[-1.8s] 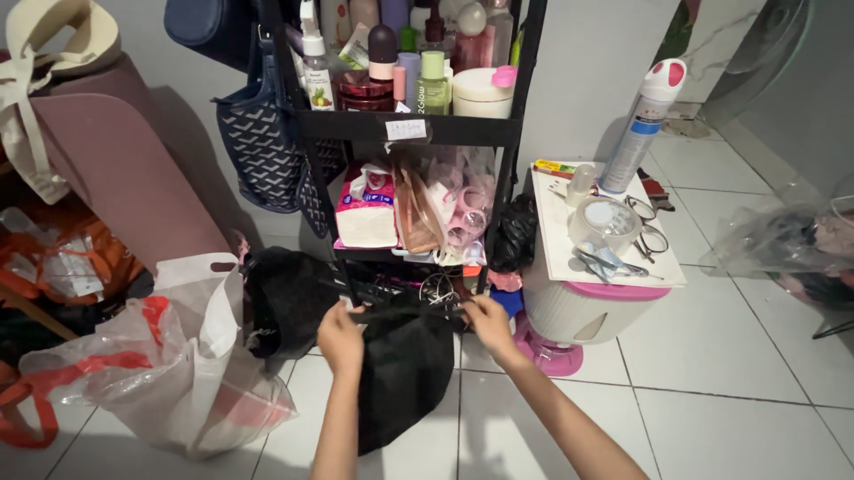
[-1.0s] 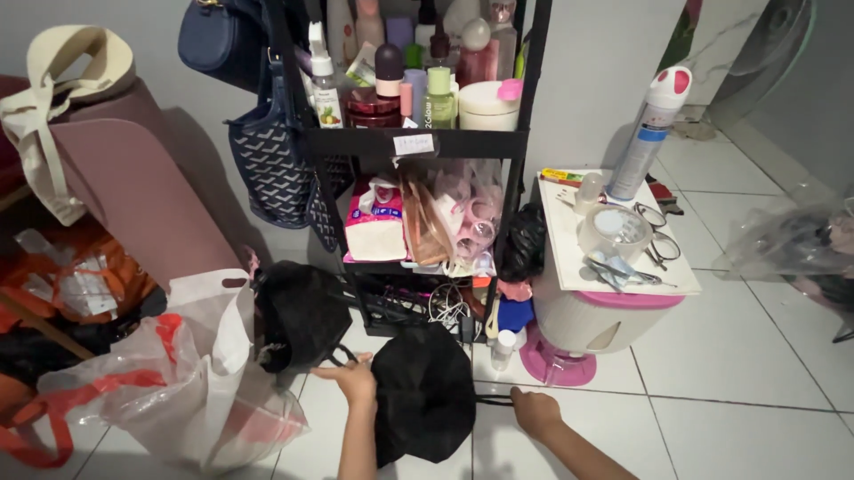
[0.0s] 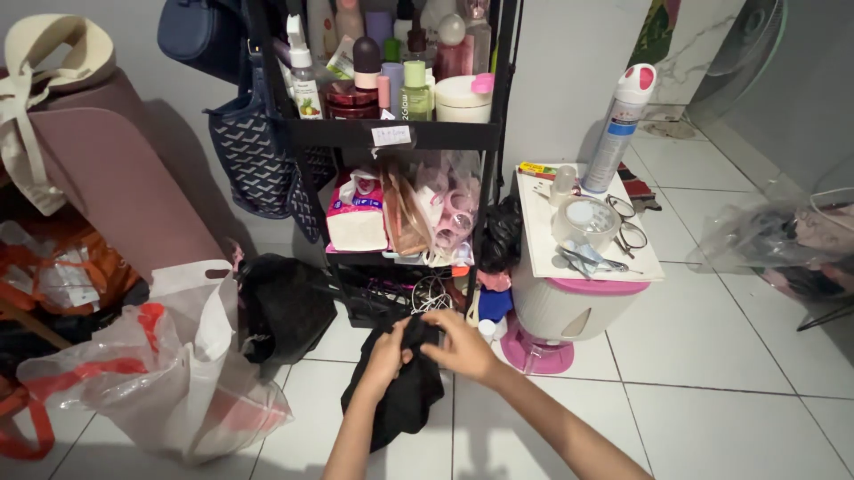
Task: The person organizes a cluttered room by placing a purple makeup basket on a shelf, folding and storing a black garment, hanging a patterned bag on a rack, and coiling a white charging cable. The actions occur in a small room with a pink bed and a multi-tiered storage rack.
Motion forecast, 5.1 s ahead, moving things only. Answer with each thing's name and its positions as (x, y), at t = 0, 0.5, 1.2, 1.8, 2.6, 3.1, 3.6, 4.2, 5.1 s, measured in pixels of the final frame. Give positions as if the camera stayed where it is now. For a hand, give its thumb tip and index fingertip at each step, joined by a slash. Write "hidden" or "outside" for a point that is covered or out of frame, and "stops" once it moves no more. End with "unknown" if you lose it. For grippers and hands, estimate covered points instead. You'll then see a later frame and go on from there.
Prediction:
left hand: (398, 325)/(412, 321) (398, 330)/(412, 319) (400, 328)/(404, 319) (411, 338)/(411, 326) (391, 326)/(384, 335) (413, 355)/(406, 349) (412, 358)/(407, 362) (386, 350)/(387, 356) (362, 350)/(394, 360)
right hand: (426, 350)/(426, 321) (420, 370)/(404, 350) (422, 342)/(420, 335) (415, 330)/(414, 325) (424, 339)/(428, 343) (424, 340)/(419, 333) (422, 333)/(422, 341) (453, 364)/(460, 331) (403, 341)/(393, 343)

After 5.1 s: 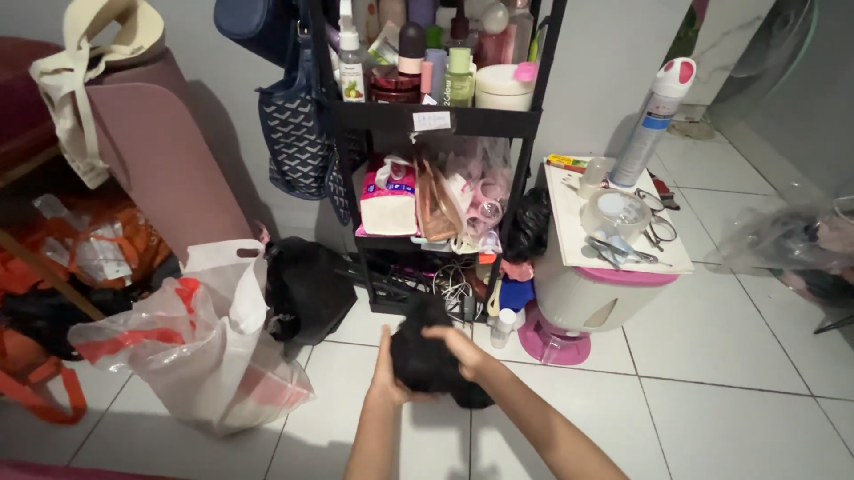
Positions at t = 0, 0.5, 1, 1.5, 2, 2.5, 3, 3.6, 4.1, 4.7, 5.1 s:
black drawstring cloth bag: (430, 357) (443, 349) (408, 277) (256, 243) (220, 248) (93, 321) (85, 326) (91, 279) (75, 243) (35, 280) (35, 280)
left hand: (388, 334)/(417, 346) (410, 325)/(416, 322) (345, 200)/(358, 216) (84, 225)/(126, 235) (16, 268)/(34, 271) (19, 262)/(53, 301) outside/(5, 325) outside outside (9, 312)/(27, 334) (49, 333)/(34, 344)
right hand: (430, 326)/(419, 328) (447, 306)/(472, 293) (437, 233)/(409, 255) (290, 205)/(267, 219) (252, 231)/(225, 247) (142, 284)/(114, 305) (86, 313)/(63, 333) (91, 246)/(98, 233) (65, 225)/(75, 193) (54, 255)/(72, 238) (134, 287)/(135, 267)

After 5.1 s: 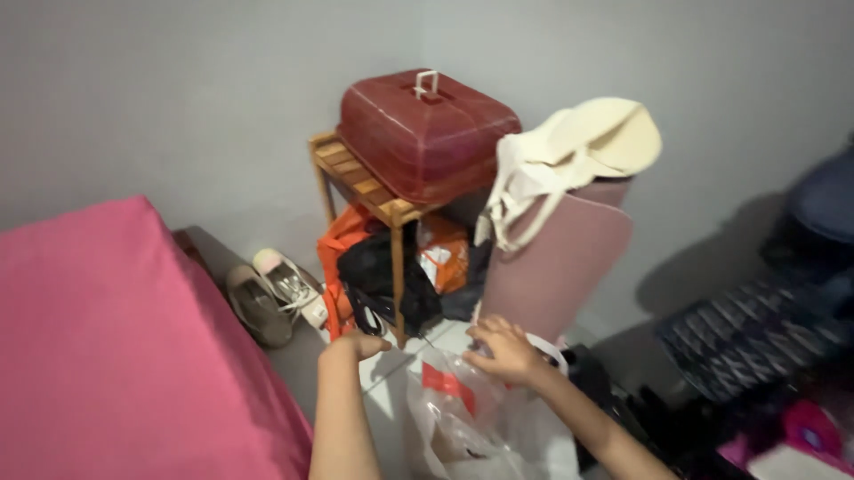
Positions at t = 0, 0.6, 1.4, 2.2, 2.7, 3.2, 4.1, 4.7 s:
dark patterned tote bag: (598, 393) (598, 393) (598, 393) (577, 393) (585, 418) (585, 458) outside outside
white and red plastic bag: (480, 407) (486, 432) (479, 420) (477, 421) (513, 456) outside stops
left hand: (388, 348)/(371, 340) (465, 454)/(445, 438) (434, 419)/(439, 413) (493, 422)/(470, 433) outside/(523, 475) outside/(532, 466) (541, 427)/(546, 447) (665, 477)/(657, 433)
right hand: (468, 359)/(472, 333) outside/(543, 479) outside/(521, 452) (628, 428)/(642, 420) (637, 415)/(643, 409) (679, 418)/(670, 422) outside (652, 383)/(637, 386)

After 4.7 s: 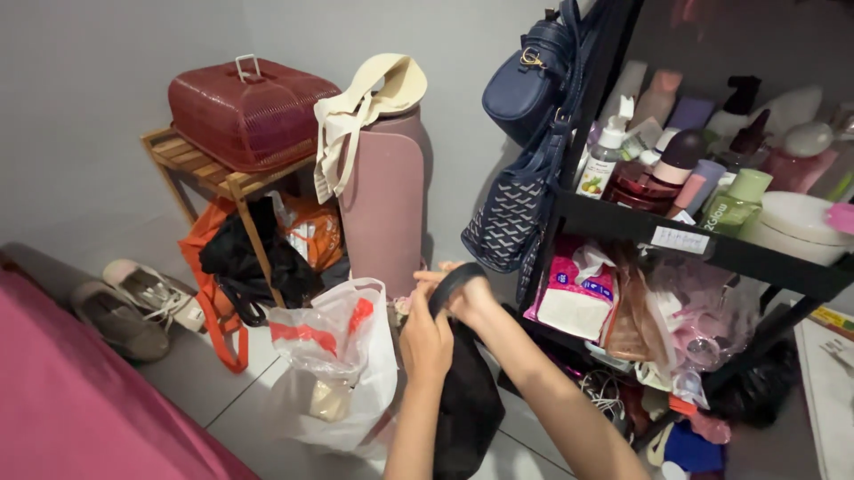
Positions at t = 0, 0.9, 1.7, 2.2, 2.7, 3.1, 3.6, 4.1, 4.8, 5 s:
dark patterned tote bag: (464, 400) (453, 395) (491, 390) (469, 356) (453, 310) (451, 312) (453, 267) (427, 232) (418, 209) (408, 202)
left hand: (439, 308)/(432, 281) (440, 289)/(431, 281) (433, 336)/(426, 336) (429, 305)/(435, 301) (428, 251)/(431, 259) (388, 271)/(403, 293) (396, 298)/(429, 298) (381, 261)/(400, 265) (373, 245)/(391, 248) (352, 230)/(367, 235)
right hand: (448, 262)/(439, 268) (407, 229)/(416, 239) (425, 227)/(428, 237) (431, 159)/(452, 160) (437, 59)/(445, 89) (428, 113)/(423, 130) (464, 2)/(461, 19) outside outside outside

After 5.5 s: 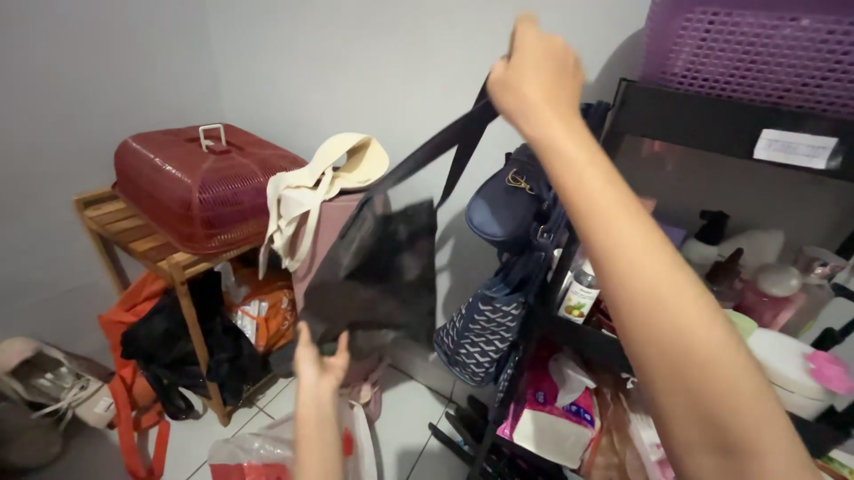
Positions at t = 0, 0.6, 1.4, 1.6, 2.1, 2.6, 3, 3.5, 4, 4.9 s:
dark patterned tote bag: (374, 273) (409, 280) (406, 287) (407, 293) (400, 284) (390, 286) (390, 284) (389, 282) (385, 284) (380, 292)
left hand: (299, 322)/(315, 316) (359, 306)/(368, 303) (405, 335)/(394, 341) (405, 339)/(397, 340) (388, 333)/(381, 333) (384, 332)/(353, 317) (382, 336)/(356, 313) (376, 330)/(344, 302) (371, 330)/(355, 319) (345, 327)/(353, 334)
right hand: (511, 62)/(518, 44) (572, 69)/(573, 67) (522, 102)/(571, 97) (527, 96)/(561, 61) (573, 98)/(575, 91) (540, 94)/(564, 106) (585, 100)/(590, 95) (581, 88)/(588, 78) (584, 87)/(596, 79) (425, 268)/(440, 260)

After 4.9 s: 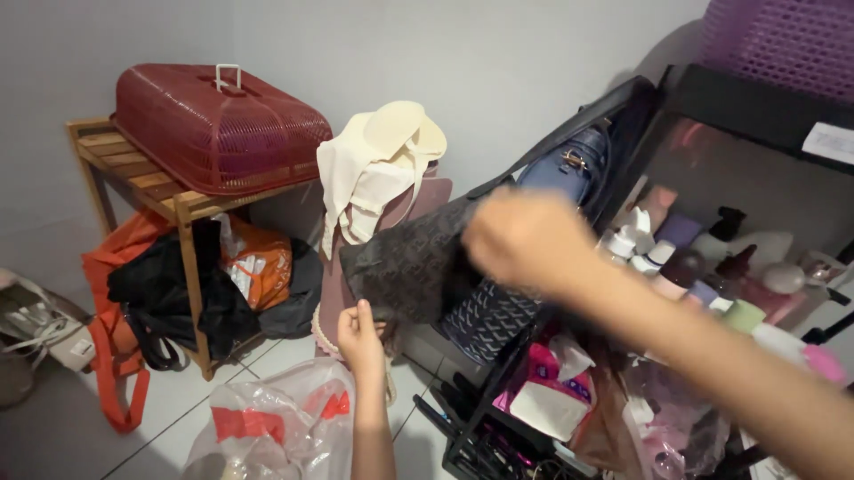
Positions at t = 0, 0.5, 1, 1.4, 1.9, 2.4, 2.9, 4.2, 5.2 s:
dark patterned tote bag: (411, 267) (420, 264) (422, 266) (432, 279) stops
white and red plastic bag: (278, 427) (278, 427) (278, 427) (278, 427) (278, 427) outside outside (352, 466) outside
left hand: (362, 303)/(368, 311) (372, 310)/(381, 316) (363, 304)/(375, 321) (374, 322)/(376, 350) (338, 330)/(318, 311) (313, 410)/(247, 392) (273, 470)/outside (317, 443)/(295, 450) (305, 465)/(320, 463)
right hand: (476, 240)/(492, 233) (443, 352)/(430, 352) (447, 335)/(446, 345) (458, 334)/(455, 348) (416, 409)/(407, 423) (363, 464)/(378, 456) outside (427, 429)/(429, 429) outside

